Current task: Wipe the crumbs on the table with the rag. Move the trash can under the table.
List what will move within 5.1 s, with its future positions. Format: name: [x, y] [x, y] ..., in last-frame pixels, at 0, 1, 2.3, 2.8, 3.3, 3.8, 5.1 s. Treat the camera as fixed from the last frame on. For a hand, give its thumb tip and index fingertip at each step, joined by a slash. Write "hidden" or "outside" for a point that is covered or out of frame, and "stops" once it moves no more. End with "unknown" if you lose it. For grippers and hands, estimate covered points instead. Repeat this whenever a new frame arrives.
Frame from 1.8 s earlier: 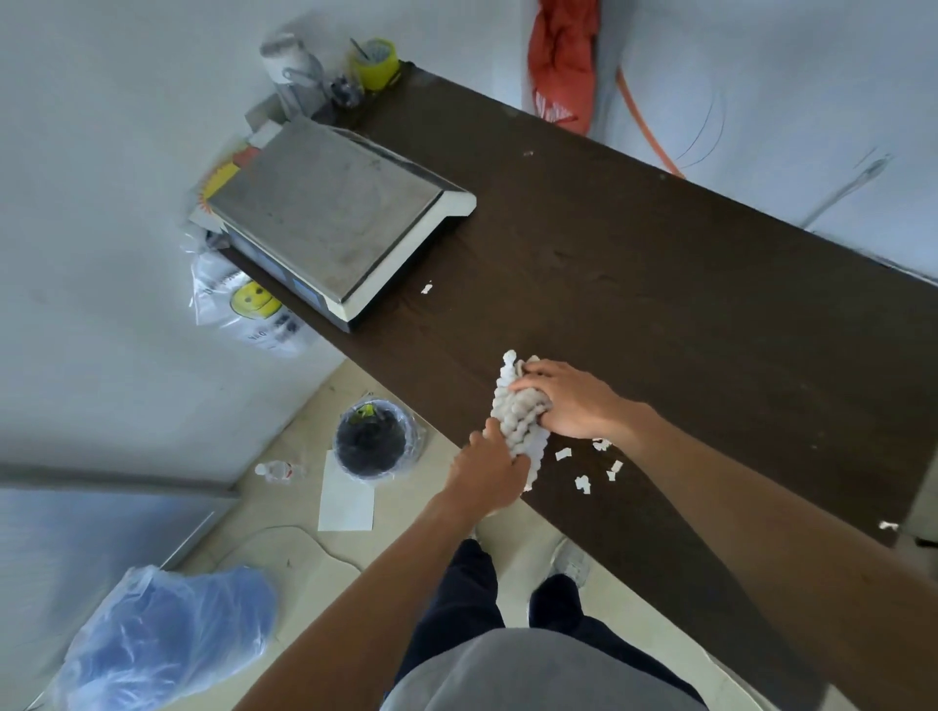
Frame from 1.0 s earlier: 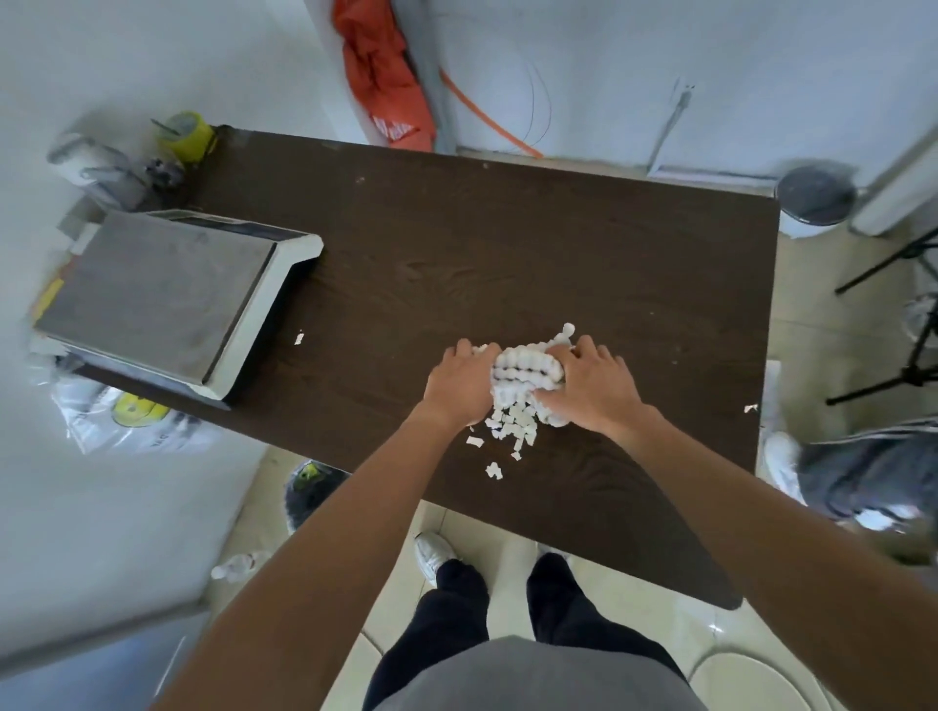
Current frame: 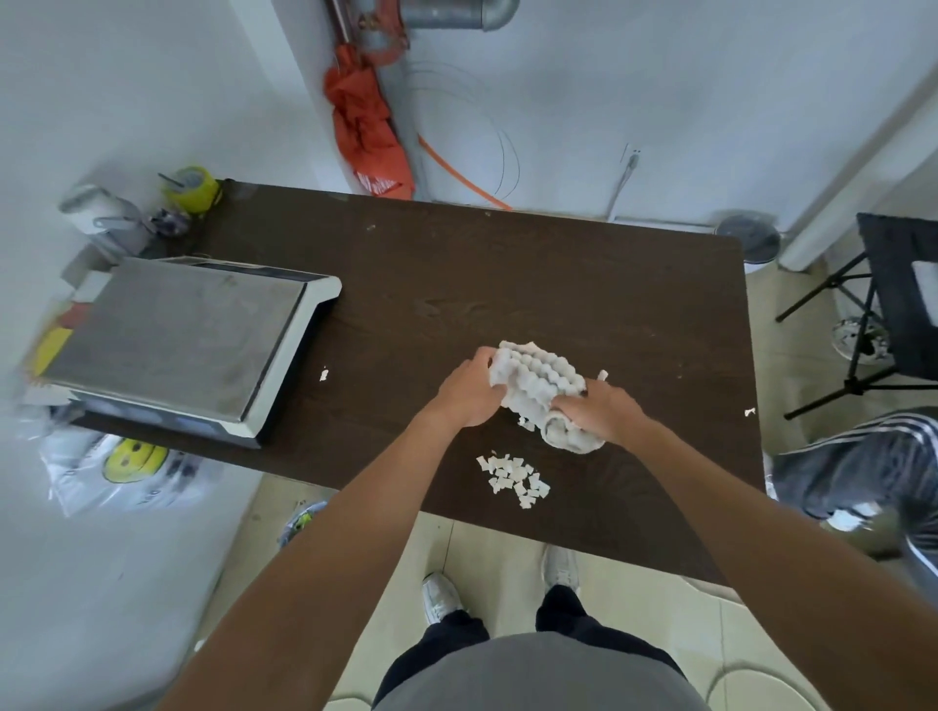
white textured rag: [545, 391] [561, 384] [573, 370] stops
round trash can with plastic liner: [303, 522] [303, 522] [303, 522] [303, 522] [303, 522] [303, 522] [308, 556]
left hand: [501, 386]/[495, 354] [515, 436]/[510, 445] [351, 482]/[363, 483] [203, 583]/[223, 582] [190, 635]/[209, 622] [268, 616]/[279, 615] [300, 596]/[299, 591]
right hand: [555, 402]/[571, 410] [582, 394]/[589, 402] [393, 434]/[397, 407] [251, 542]/[264, 528] [268, 577]/[281, 575] [323, 567]/[325, 564] [341, 549]/[347, 543]

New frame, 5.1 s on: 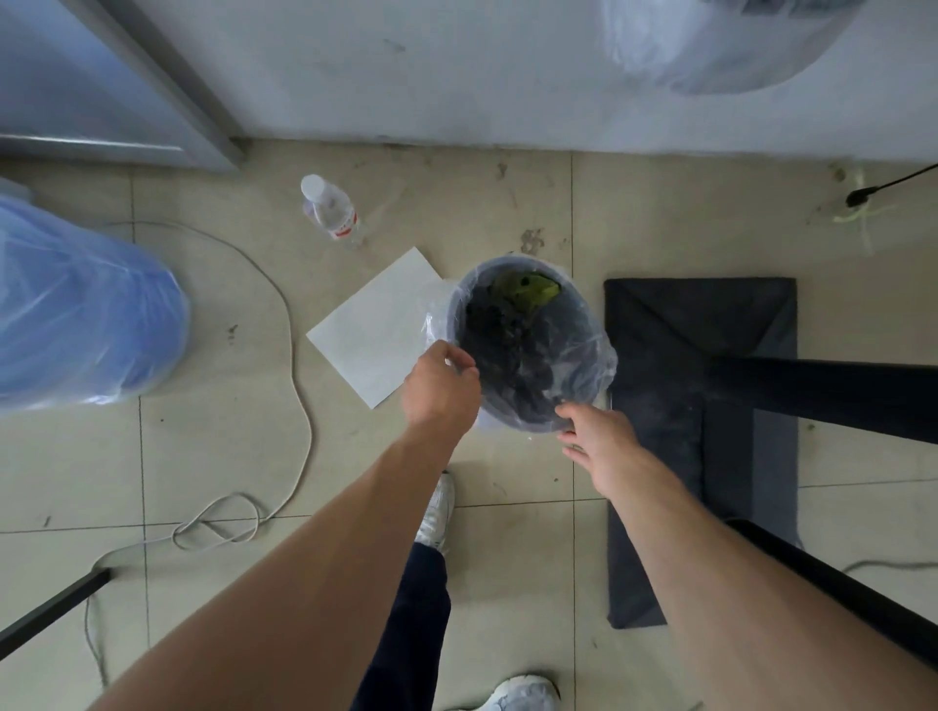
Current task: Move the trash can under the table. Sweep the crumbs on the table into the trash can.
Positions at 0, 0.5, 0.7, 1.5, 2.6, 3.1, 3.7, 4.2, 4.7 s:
round trash can with plastic liner: [525, 344] [453, 379] [508, 423] outside outside outside outside outside outside
left hand: [465, 372]/[473, 367] [376, 495]/[364, 490] [365, 603]/[349, 572] unknown
right hand: [557, 414]/[568, 419] [554, 478]/[553, 488] [630, 599]/[634, 615] outside unknown

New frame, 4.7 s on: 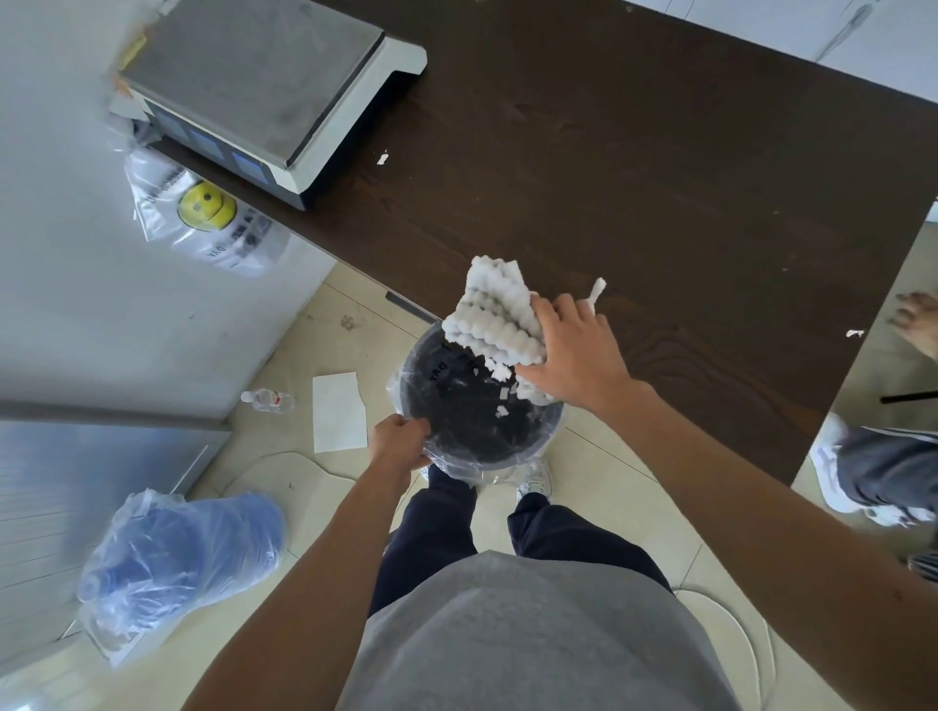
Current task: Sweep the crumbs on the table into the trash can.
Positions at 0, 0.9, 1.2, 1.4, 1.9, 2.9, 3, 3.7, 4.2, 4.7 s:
white textured rag: [500, 323] [513, 334] [536, 339] [537, 342] [538, 332] [543, 320] [546, 314] [619, 247] [509, 345] [563, 282]
pile of white crumbs: [500, 378] [483, 388] [486, 390] [484, 390] [487, 393] [498, 387] [497, 389] [506, 387] [503, 388] [501, 395]
round trash can with plastic liner: [478, 402] [486, 395] [492, 398] [489, 396] [496, 399] [507, 395] [506, 395] [511, 394] stops
left hand: [424, 435]/[425, 429] [426, 420]/[428, 416] [433, 420]/[434, 418] [431, 422]/[434, 417] [438, 423]/[439, 420] [450, 416]/[450, 413] [450, 417]/[450, 413] [458, 410]/[459, 407] [466, 413]/[467, 414] [456, 420]/[457, 418]
right hand: [519, 368]/[538, 306] [537, 351]/[534, 312] [549, 348]/[545, 349] [553, 341]/[566, 349] [552, 325]/[563, 337] [572, 332]/[566, 303] [572, 320]/[567, 302] [632, 270]/[653, 240] [532, 374]/[539, 329] [582, 312]/[597, 275]

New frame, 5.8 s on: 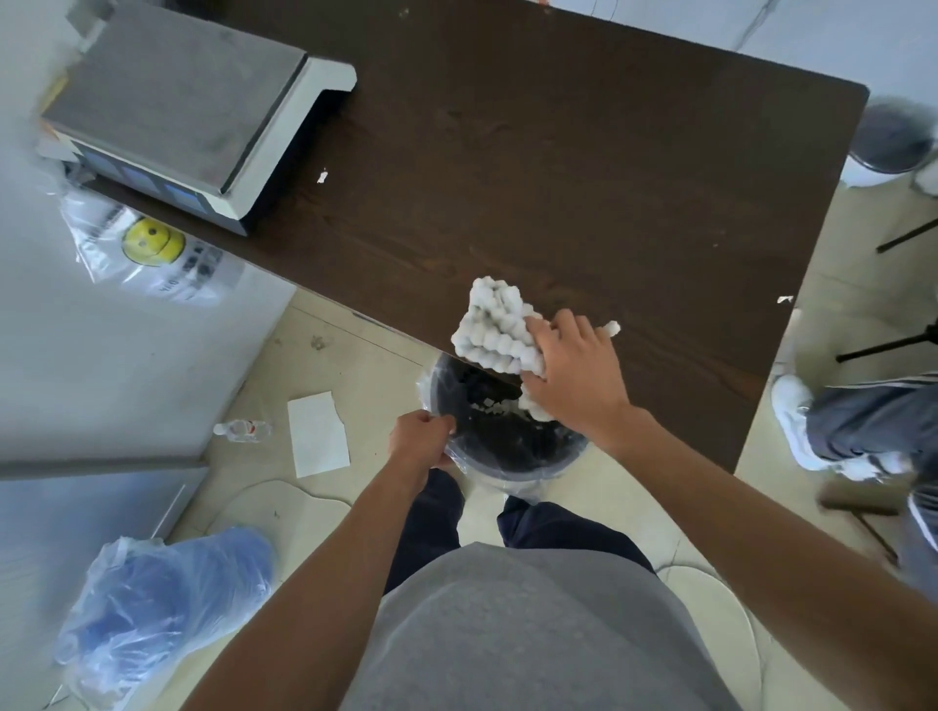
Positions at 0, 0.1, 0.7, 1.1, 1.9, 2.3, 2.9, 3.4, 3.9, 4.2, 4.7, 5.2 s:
white textured rag: [501, 336] [491, 366] [573, 350] [612, 335] [578, 352] [503, 325] [416, 285] [332, 257] [340, 340] [384, 320] [505, 255] [519, 259]
pile of white crumbs: [500, 406] [500, 409] [532, 404] [546, 408] [484, 390] [455, 382] [372, 361] [315, 349] [334, 370] [371, 374] [419, 376] [441, 379]
round trash can with plastic liner: [503, 419] [504, 426] [536, 425] [553, 437] [523, 426] [458, 400] [373, 364] [320, 339] [340, 371] [379, 374] [423, 377] [441, 381]
left hand: [451, 429]/[451, 432] [454, 424]/[455, 430] [481, 418]/[478, 422] [496, 413]/[493, 419] [476, 407]/[474, 409] [408, 404]/[407, 406] [323, 389]/[326, 389] [274, 382]/[274, 378] [295, 402]/[300, 397] [327, 403]/[330, 399] [367, 393]/[370, 394] [386, 394]/[388, 394]
right hand: [527, 374]/[535, 331] [517, 397]/[515, 347] [600, 395]/[619, 344] [642, 379]/[663, 328] [575, 375]/[613, 345] [490, 342]/[523, 307] [379, 294]/[411, 264] [294, 266]/[319, 227] [327, 347]/[330, 312] [366, 316]/[371, 315] [495, 251]/[506, 250] [506, 272]/[549, 228]

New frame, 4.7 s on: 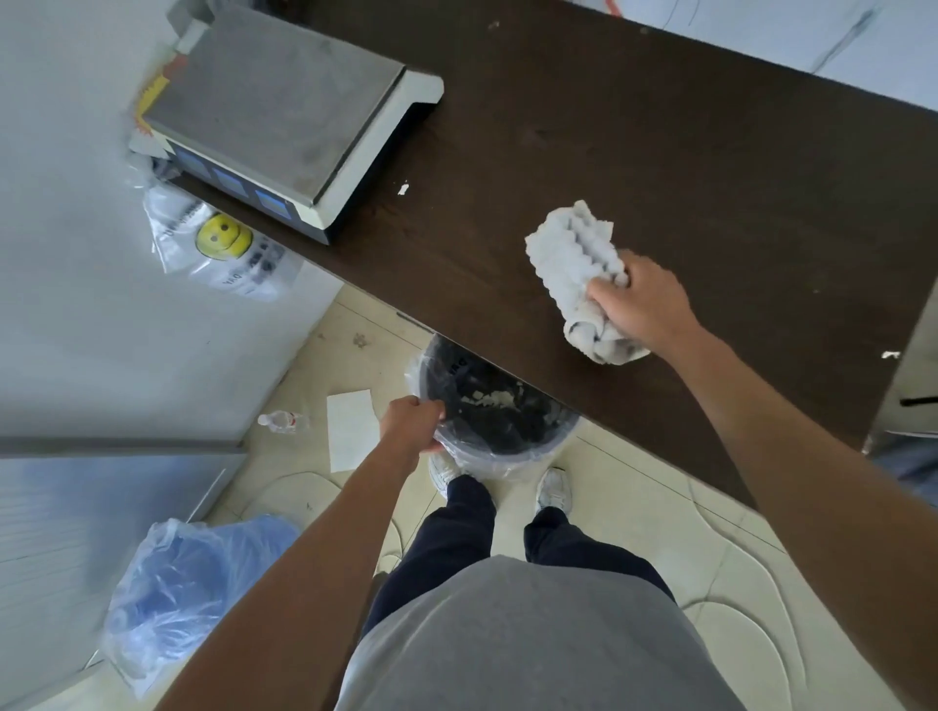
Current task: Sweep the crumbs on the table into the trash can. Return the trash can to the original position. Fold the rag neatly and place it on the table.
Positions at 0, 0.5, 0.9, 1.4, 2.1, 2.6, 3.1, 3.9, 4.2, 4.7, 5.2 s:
white textured rag: [583, 280] [599, 285] [611, 296] stops
pile of white crumbs: [490, 399] [506, 403] [484, 404] [408, 411] [326, 424] [337, 402] [343, 400] [354, 408] stops
round trash can with plastic liner: [494, 400] [511, 406] [487, 401] [397, 394] [293, 422] [319, 396] [330, 397] [344, 408] stops
left hand: [437, 412]/[439, 413] [456, 414]/[457, 414] [434, 420]/[434, 418] [353, 446]/[354, 445] [278, 482]/[279, 476] [299, 445]/[300, 445] [318, 435]/[317, 441] [329, 441]/[330, 448] [311, 438]/[318, 445] [194, 380]/[209, 385] [51, 250]/[71, 253]
right hand: [592, 284]/[600, 282] [601, 307]/[646, 262] [534, 296]/[568, 231] [381, 348]/[376, 299] [339, 400]/[318, 357] [352, 365]/[352, 367] [354, 369]/[355, 374] [361, 383]/[364, 387] [345, 380]/[347, 384] [231, 329]/[237, 332] [106, 189]/[119, 182]

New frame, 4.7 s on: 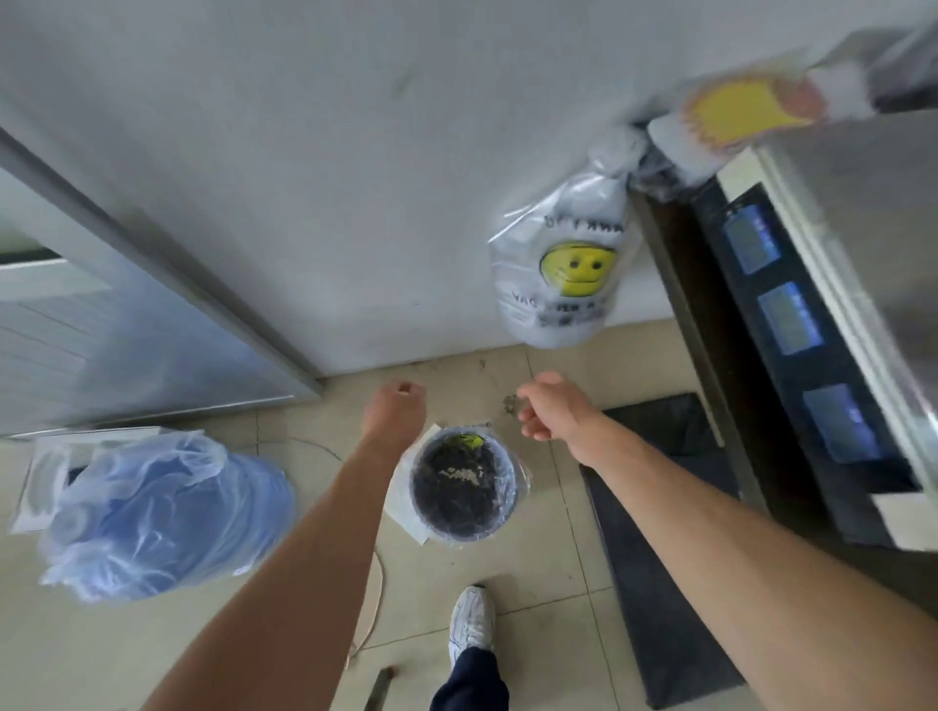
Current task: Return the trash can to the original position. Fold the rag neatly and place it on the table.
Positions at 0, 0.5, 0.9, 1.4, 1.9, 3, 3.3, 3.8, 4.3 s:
left hand: [416, 390]/[421, 405] [673, 296]/[666, 311] unknown
right hand: [523, 397]/[519, 400] outside unknown

